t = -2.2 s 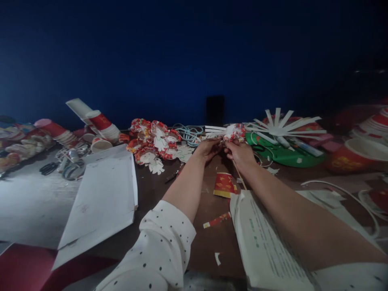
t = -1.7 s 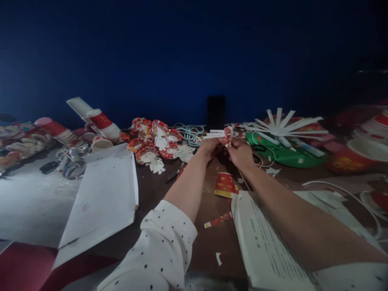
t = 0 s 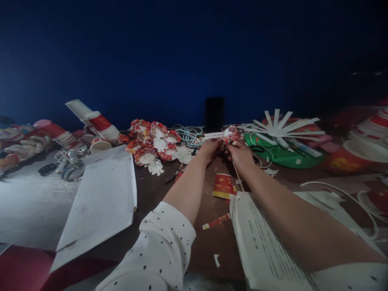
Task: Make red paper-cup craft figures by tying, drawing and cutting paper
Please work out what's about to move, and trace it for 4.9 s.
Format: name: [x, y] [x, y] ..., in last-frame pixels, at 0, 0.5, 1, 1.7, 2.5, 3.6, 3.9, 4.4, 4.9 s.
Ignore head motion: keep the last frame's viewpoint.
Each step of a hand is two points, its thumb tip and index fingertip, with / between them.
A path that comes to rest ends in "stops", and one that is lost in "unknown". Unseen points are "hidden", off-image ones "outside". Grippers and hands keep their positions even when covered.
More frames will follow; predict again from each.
red and white paper-cup figure with cut strips: [229, 135] [225, 138] [221, 138] [228, 135] [221, 140] [232, 134] stops
left hand: [224, 139]/[224, 141] [215, 128]/[216, 135] [199, 124]/[208, 131] unknown

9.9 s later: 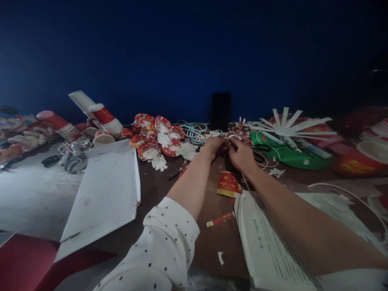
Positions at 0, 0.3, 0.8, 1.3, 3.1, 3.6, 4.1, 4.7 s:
thin wooden stick: [244, 175] [244, 175] [243, 174] [243, 172] [240, 172] [238, 165] stops
right hand: [229, 145]/[225, 138] [229, 144]/[226, 137] [230, 144]/[227, 136] [231, 143]/[227, 136] [230, 143]/[228, 135] [234, 137]/[232, 137] unknown

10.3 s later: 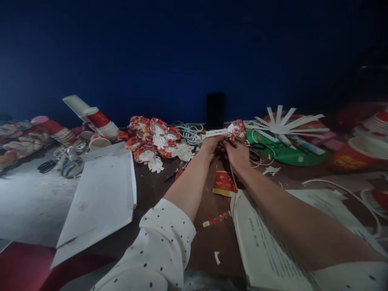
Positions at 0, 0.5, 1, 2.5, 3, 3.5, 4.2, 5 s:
thin wooden stick: [232, 172] [235, 172] [234, 174] [237, 172] [237, 169] [234, 166] [236, 165] [237, 166]
right hand: [224, 141]/[221, 140] [227, 138]/[224, 138] [225, 142]/[223, 140] [232, 142]/[230, 144] [231, 141]/[231, 140] [222, 139]/[222, 136] stops

